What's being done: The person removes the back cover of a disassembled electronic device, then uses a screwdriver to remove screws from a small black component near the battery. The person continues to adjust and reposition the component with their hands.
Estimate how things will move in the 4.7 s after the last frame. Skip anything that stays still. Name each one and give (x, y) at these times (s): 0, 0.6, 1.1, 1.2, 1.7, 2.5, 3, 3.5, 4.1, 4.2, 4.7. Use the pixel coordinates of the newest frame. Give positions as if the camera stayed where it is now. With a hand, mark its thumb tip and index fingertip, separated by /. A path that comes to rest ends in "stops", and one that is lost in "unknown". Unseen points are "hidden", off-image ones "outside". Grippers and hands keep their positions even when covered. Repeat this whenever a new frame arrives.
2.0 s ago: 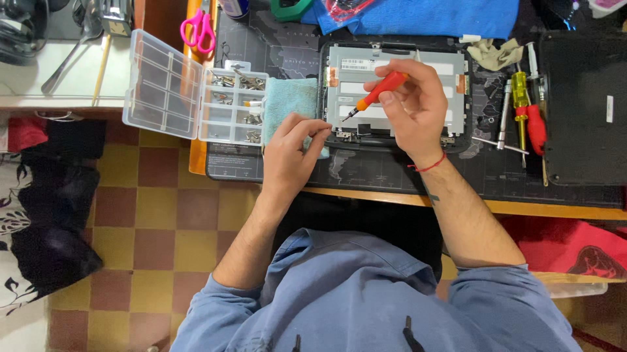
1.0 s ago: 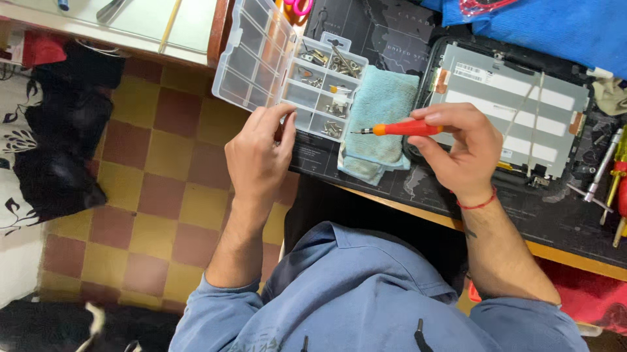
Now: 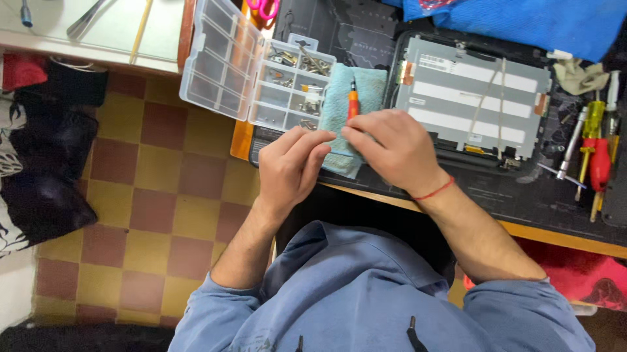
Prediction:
left hand: (326, 145)/(334, 135) (396, 150)/(404, 146) (404, 140)/(408, 138) (401, 141)/(409, 136) (395, 141)/(405, 135) (410, 152)/(414, 139) (406, 152)/(411, 142) (406, 141)/(406, 141) (409, 137)/(410, 136) (409, 136)/(407, 133) (408, 136)/(406, 131)
right hand: (352, 133)/(348, 131) (440, 141)/(440, 137) (442, 152)/(445, 151) (442, 151)/(445, 151) (442, 150)/(444, 150) (442, 151)/(441, 153) (439, 149)/(441, 153) (440, 151)/(441, 154) (440, 151)/(445, 153) (440, 151)/(446, 151) (439, 150)/(446, 156)

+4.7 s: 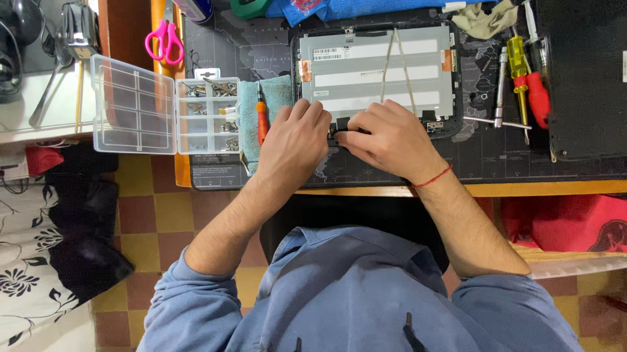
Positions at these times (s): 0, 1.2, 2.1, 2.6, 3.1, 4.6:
left hand: (318, 129)/(319, 124) (331, 140)/(325, 128) (323, 144)/(316, 132) (324, 141)/(325, 131) (325, 140)/(322, 132) (325, 144)/(311, 135)

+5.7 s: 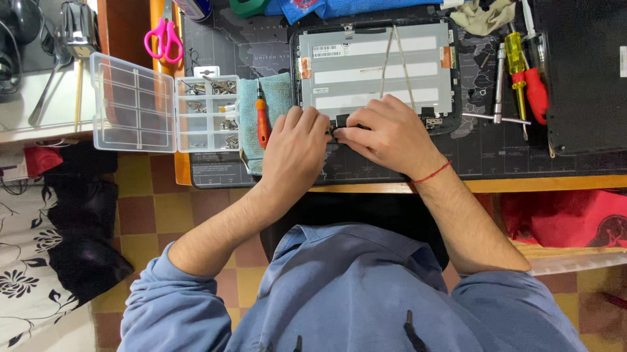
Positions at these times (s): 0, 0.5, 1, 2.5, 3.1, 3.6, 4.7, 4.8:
small black and metal component: (331, 130) (331, 129) (331, 128) (333, 129) (324, 129) (317, 128) stops
left hand: (328, 137)/(322, 128) (331, 139)/(318, 127) (332, 141)/(317, 127) (328, 135)/(321, 129) (321, 139)/(311, 129) (321, 145)/(313, 130) (318, 141)/(310, 126) (317, 142)/(311, 129)
right hand: (337, 133)/(346, 134) (338, 132)/(351, 136) (339, 132)/(351, 135) (337, 132)/(347, 134) (336, 133)/(340, 132) (321, 129)/(325, 129) stops

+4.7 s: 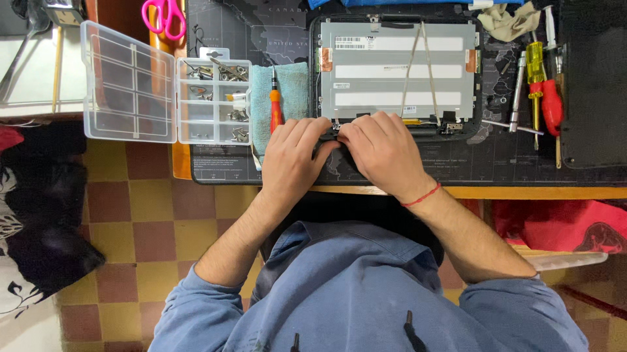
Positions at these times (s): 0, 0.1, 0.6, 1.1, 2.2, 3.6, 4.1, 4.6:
left hand: (336, 140)/(331, 124) (335, 141)/(333, 127) (340, 142)/(329, 125) (344, 142)/(335, 125) (342, 145)/(331, 111) (338, 141)/(330, 135) stops
right hand: (346, 134)/(347, 130) (345, 134)/(347, 128) (364, 113)/(362, 111) (360, 114)/(358, 121) (363, 111)/(360, 119) (343, 112)/(348, 119) stops

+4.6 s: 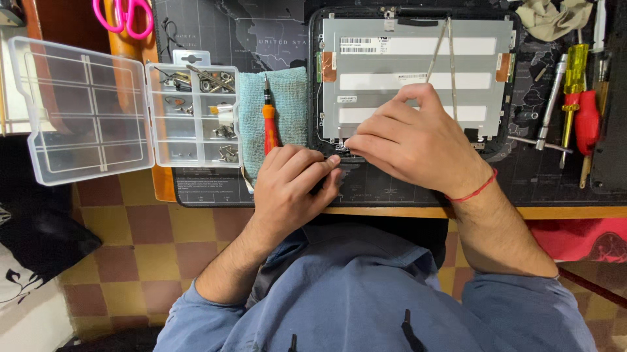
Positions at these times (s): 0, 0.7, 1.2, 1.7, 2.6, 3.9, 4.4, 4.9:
left hand: (340, 166)/(336, 162) (338, 167)/(336, 161) (337, 166)/(337, 158) (328, 162)/(326, 153) (337, 162)/(338, 147) (343, 165)/(343, 145) stops
right hand: (352, 139)/(353, 144) (354, 136)/(355, 140) (352, 132)/(357, 137) (355, 138)/(356, 144) (362, 145)/(356, 151) (361, 122)/(366, 126) (367, 141)/(355, 146) (364, 147)/(353, 141)

